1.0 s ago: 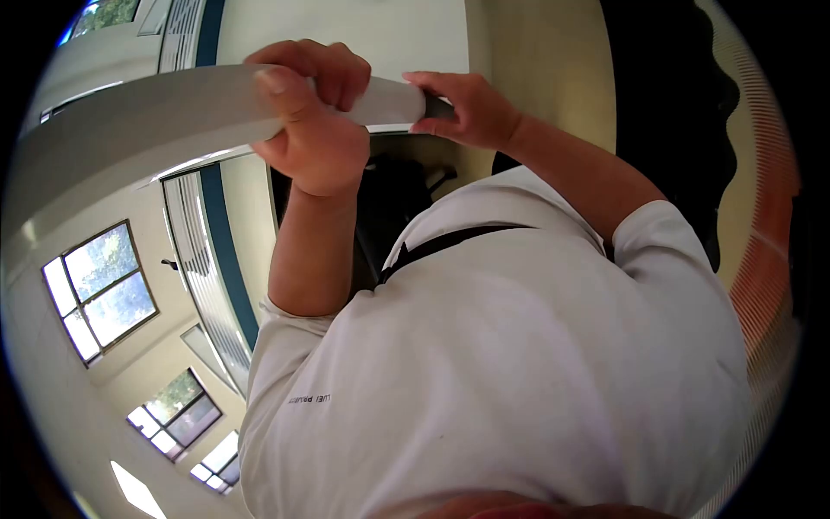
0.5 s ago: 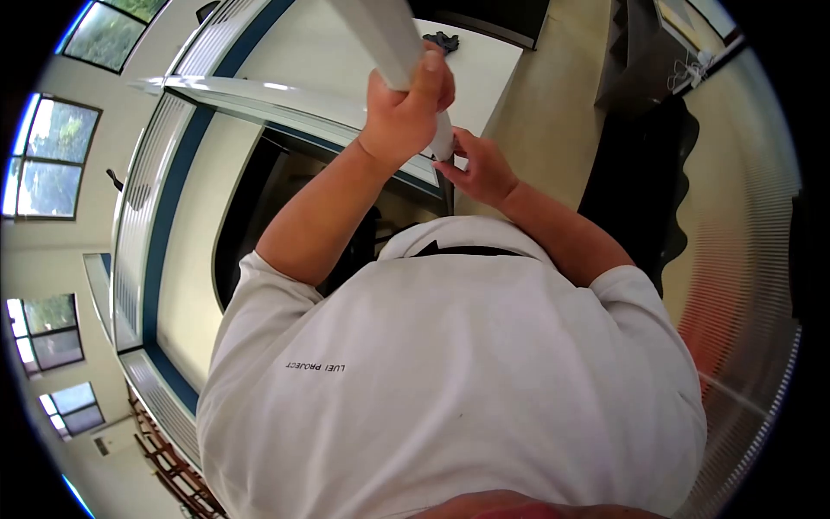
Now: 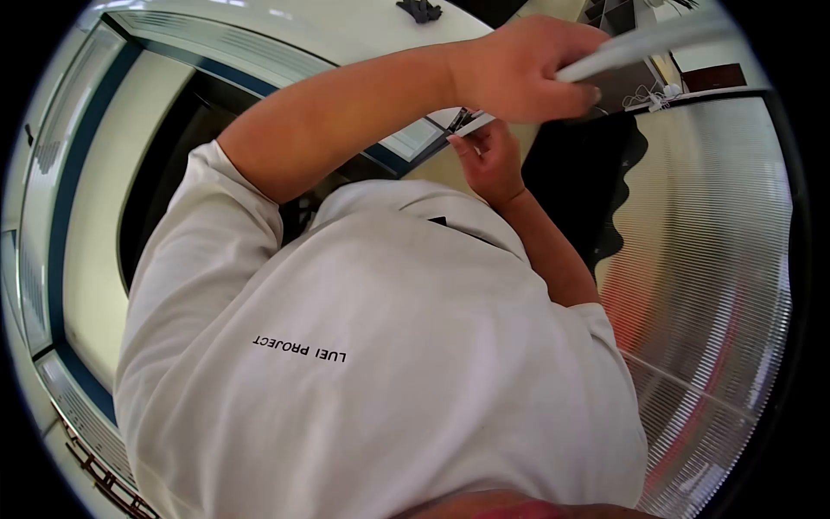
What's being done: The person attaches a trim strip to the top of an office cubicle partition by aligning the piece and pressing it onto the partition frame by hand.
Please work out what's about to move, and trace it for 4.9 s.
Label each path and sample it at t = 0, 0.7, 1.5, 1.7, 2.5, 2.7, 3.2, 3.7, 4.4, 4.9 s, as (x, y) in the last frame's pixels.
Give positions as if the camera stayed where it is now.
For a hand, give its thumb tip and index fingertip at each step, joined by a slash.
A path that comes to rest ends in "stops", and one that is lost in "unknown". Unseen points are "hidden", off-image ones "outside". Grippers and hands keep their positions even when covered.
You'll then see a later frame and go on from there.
long light-gray trim strip: (622, 52) (655, 162) (597, 262) (590, 260) (635, 223) (652, 220) (634, 153) (658, 167) (596, 222) (447, 148)
left hand: (587, 96)/(591, 83) (565, 146)/(582, 114) (515, 261)/(559, 209) (536, 242)/(539, 203) (561, 175)/(537, 152) (562, 163)/(534, 138) (571, 154)/(545, 137) (572, 177)/(567, 165) (531, 271)/(533, 228) (566, 140)/(516, 150)
right hand: (450, 138)/(464, 112) (443, 169)/(455, 147) (417, 186)/(443, 147) (436, 177)/(448, 136) (476, 142)/(443, 155) (469, 153)/(434, 161) (425, 183)/(467, 128) (430, 190)/(449, 133) (409, 200)/(436, 154) (398, 185)/(422, 131)

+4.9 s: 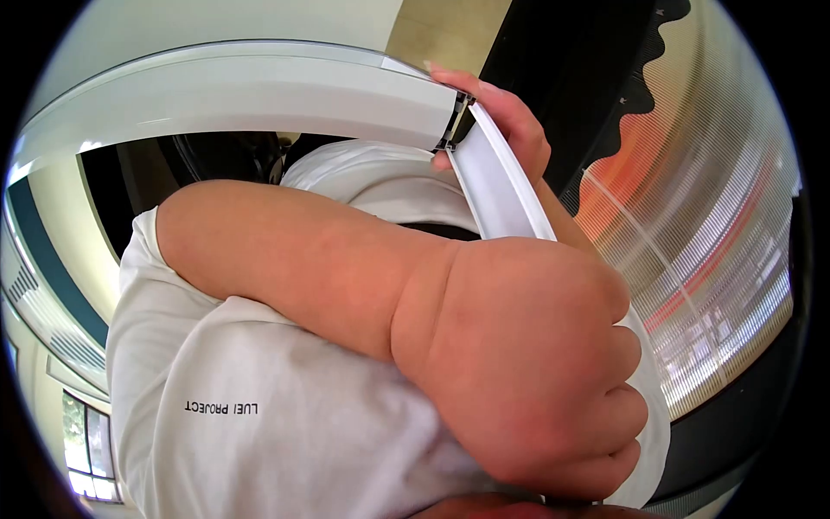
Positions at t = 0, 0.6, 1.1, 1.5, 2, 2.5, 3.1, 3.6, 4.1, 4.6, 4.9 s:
long light-gray trim strip: (519, 223) (569, 170) (567, 164) (656, 438) (547, 447) (528, 455) (586, 380) (645, 365) (698, 335) (737, 309) (769, 263)
left hand: (608, 442)/(573, 419) (658, 402)/(649, 379) (647, 402)/(649, 379) (616, 362)/(616, 335) (525, 370)/(533, 365) (553, 371)/(552, 377) (570, 303)/(573, 318) (602, 294)/(626, 307) (645, 275)/(669, 268) (660, 283)/(695, 230) (692, 276)/(721, 217)
right hand: (424, 153)/(465, 79) (549, 69)/(491, 24) (532, 55)/(464, 27) (465, 130)/(510, 75) (409, 159)/(463, 114) (407, 130)/(453, 79) (482, 110)/(497, 70) (493, 113)/(497, 78) (489, 121)/(478, 78) (491, 115)/(496, 81) (489, 105)/(506, 78)

